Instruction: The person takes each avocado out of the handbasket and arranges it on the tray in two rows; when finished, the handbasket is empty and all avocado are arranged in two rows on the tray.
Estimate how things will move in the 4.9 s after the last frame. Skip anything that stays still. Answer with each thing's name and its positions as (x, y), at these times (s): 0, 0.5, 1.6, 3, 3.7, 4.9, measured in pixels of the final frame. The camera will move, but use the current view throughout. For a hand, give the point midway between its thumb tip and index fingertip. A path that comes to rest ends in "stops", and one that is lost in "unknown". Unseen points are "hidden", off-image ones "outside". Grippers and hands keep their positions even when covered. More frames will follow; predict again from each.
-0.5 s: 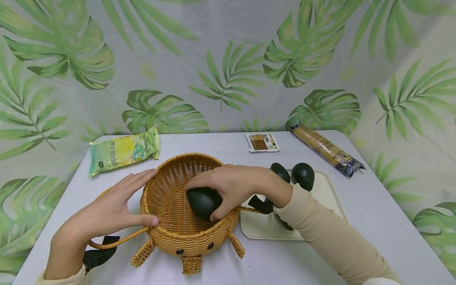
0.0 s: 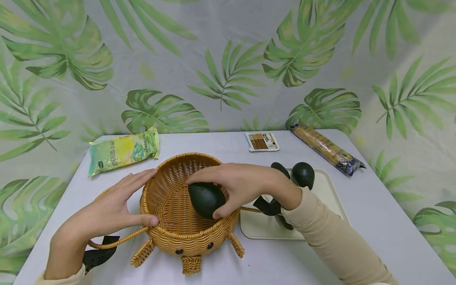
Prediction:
dark green avocado: (207, 199) (214, 191) (251, 183) (296, 191) (314, 200) (312, 210)
right hand: (202, 197) (211, 188) (250, 179) (297, 186) (314, 195) (314, 205)

